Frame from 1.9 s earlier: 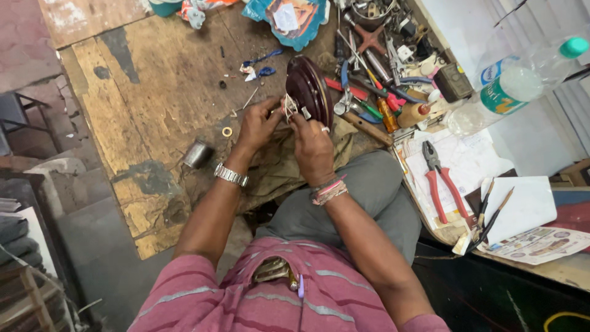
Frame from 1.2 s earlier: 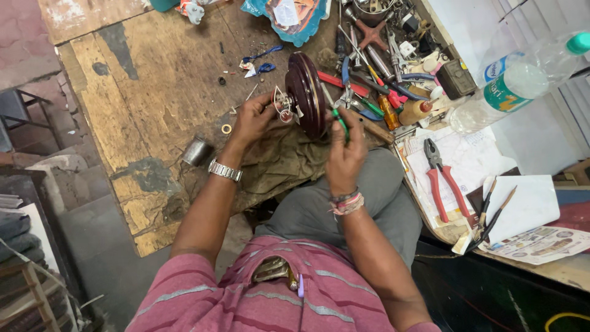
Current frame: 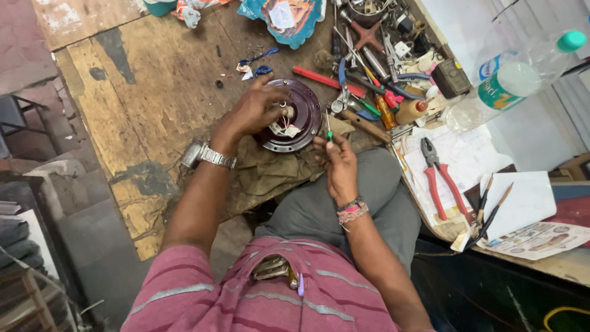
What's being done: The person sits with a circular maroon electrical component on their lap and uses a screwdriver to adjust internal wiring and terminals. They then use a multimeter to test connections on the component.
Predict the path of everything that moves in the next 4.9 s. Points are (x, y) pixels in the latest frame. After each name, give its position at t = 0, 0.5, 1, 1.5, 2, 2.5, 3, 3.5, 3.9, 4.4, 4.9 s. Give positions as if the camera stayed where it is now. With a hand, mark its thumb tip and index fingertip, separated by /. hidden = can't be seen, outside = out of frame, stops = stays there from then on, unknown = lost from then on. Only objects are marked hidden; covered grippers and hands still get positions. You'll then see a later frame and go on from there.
green-handled screwdriver: (329, 134) (324, 135) (321, 135) (313, 133) (315, 132) (315, 136) (312, 134) (331, 119) (319, 107) (320, 105) (321, 102)
left hand: (285, 113)/(288, 97) (285, 136)/(286, 123) (285, 134)/(281, 126) (271, 111)/(272, 110) (288, 126)/(288, 117) (282, 123)/(286, 112) (252, 95)/(254, 95) (247, 89)/(248, 92) (244, 90)/(245, 91) (249, 90)/(250, 88) (253, 92)/(251, 82)
right hand: (331, 143)/(329, 133) (326, 145)/(324, 134) (324, 146)/(321, 135) (300, 133)/(304, 121) (301, 128)/(305, 110) (304, 129)/(302, 120) (300, 127)/(302, 121) (324, 117)/(335, 108) (319, 127)/(323, 111) (315, 123)/(318, 109) (316, 119)/(317, 108)

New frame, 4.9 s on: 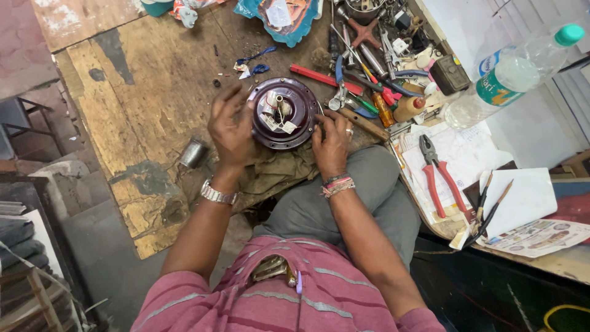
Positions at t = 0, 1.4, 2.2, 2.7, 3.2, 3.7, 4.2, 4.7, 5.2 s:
hollow metal cylinder: (193, 153) (193, 153) (193, 153) (193, 153) (193, 153) (193, 153) (193, 150) (211, 109) (216, 109)
left hand: (251, 103)/(248, 93) (270, 90)/(263, 77) (281, 94)/(277, 97) (273, 94)/(274, 96) (276, 93)/(273, 99) (269, 98)/(257, 78) (204, 161)/(181, 133) (226, 115)/(203, 100) (232, 116)/(200, 91)

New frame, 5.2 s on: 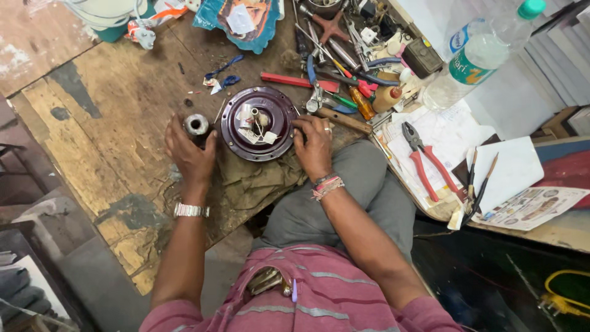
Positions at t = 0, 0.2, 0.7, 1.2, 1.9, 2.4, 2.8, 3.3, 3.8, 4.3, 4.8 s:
green-handled screwdriver: (298, 113) (295, 115) (289, 114) (292, 115) (297, 135) stops
black electrical tape roll: hidden hidden hidden hidden hidden hidden hidden hidden (314, 90) (299, 126) (297, 131)
left hand: (213, 133)/(177, 115) (230, 146)/(194, 129) (271, 170)/(247, 145) (277, 181)/(272, 166) (278, 175)/(284, 162) unknown
right hand: (296, 132)/(295, 122) (297, 132)/(295, 123) (296, 134)/(295, 124) (301, 134)/(301, 124) outside outside outside outside (302, 89)/(307, 74) (307, 132)/(307, 115) (300, 137)/(301, 123)

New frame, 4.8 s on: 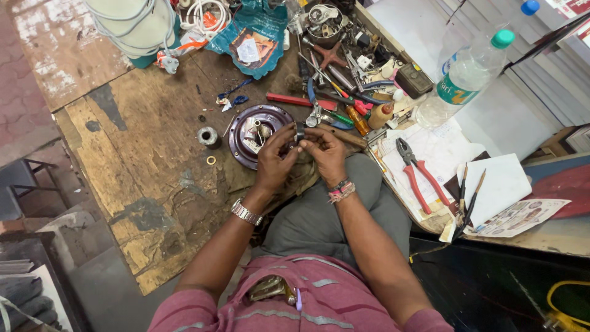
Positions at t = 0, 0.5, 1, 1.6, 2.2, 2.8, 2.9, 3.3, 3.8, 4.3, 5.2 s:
black electrical tape roll: (300, 136) (302, 132) (297, 137) (301, 131) (270, 144) (256, 145) (256, 145) (259, 143) (258, 140) stops
left hand: (300, 149)/(295, 130) (301, 146)/(299, 141) (290, 132)/(295, 135) (305, 143)/(301, 131) (274, 159)/(273, 148) (260, 161)/(259, 149) (259, 161)/(258, 149) (262, 157)/(261, 144) (262, 155)/(261, 143) (259, 155)/(257, 143) (259, 154)/(255, 142)
right hand: (303, 143)/(305, 130) (310, 138)/(309, 127) (302, 145)/(302, 137) (308, 140)/(308, 133) (283, 155)/(283, 140) (269, 157)/(271, 151) (269, 158)/(270, 152) (270, 154)/(273, 146) (272, 151)/(275, 137) (269, 151)/(273, 139) (269, 151)/(269, 134)

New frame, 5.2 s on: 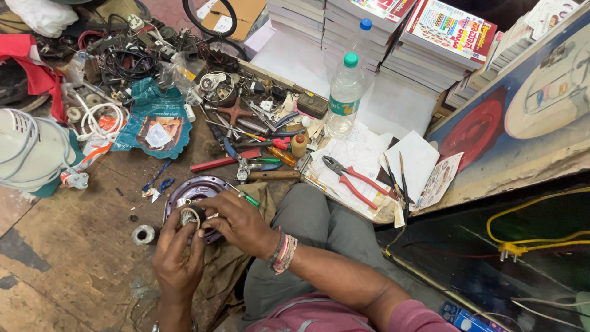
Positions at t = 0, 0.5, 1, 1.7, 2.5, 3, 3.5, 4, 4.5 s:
black electrical tape roll: (192, 217) (191, 217) (184, 221) (191, 233) (175, 246) hidden hidden hidden hidden
left hand: (200, 231)/(192, 221) (201, 229)/(193, 220) (194, 234)/(184, 225) (206, 241)/(197, 238) (195, 242)/(182, 231) (213, 247)/(204, 245) (215, 256)/(207, 252) (203, 239)/(196, 235) (174, 255)/(168, 247)
right hand: (208, 224)/(201, 209) (208, 223)/(204, 210) (205, 232)/(208, 222) (209, 223)/(209, 218) (229, 217)/(231, 214) (225, 245)/(222, 206) (224, 253)/(224, 245) (215, 245)/(215, 238) (234, 218)/(229, 197)

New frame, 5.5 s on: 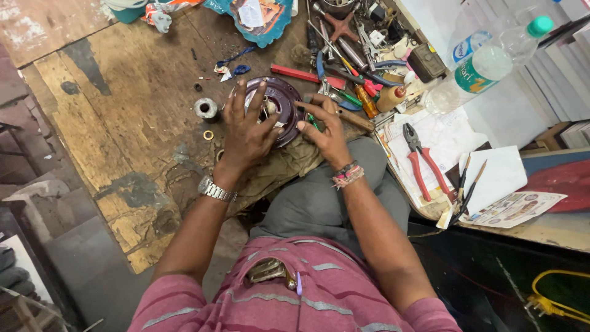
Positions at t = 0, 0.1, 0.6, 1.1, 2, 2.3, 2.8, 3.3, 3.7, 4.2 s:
left hand: (280, 130)/(276, 118) (279, 128)/(276, 120) (276, 123)/(274, 121) (272, 126)/(274, 119) (275, 118)/(275, 113) (275, 120)/(276, 113) (273, 117)/(276, 112) (274, 122)/(274, 117) (270, 115)/(271, 108) (271, 117)/(271, 110)
right hand: (299, 128)/(297, 106) (297, 128)/(296, 106) (290, 118)/(293, 93) (283, 119)/(296, 89) (288, 113)/(290, 92) (284, 114)/(287, 91) (288, 111)/(302, 85) (281, 123)/(283, 116) (287, 117)/(289, 99) (293, 111)/(296, 107)

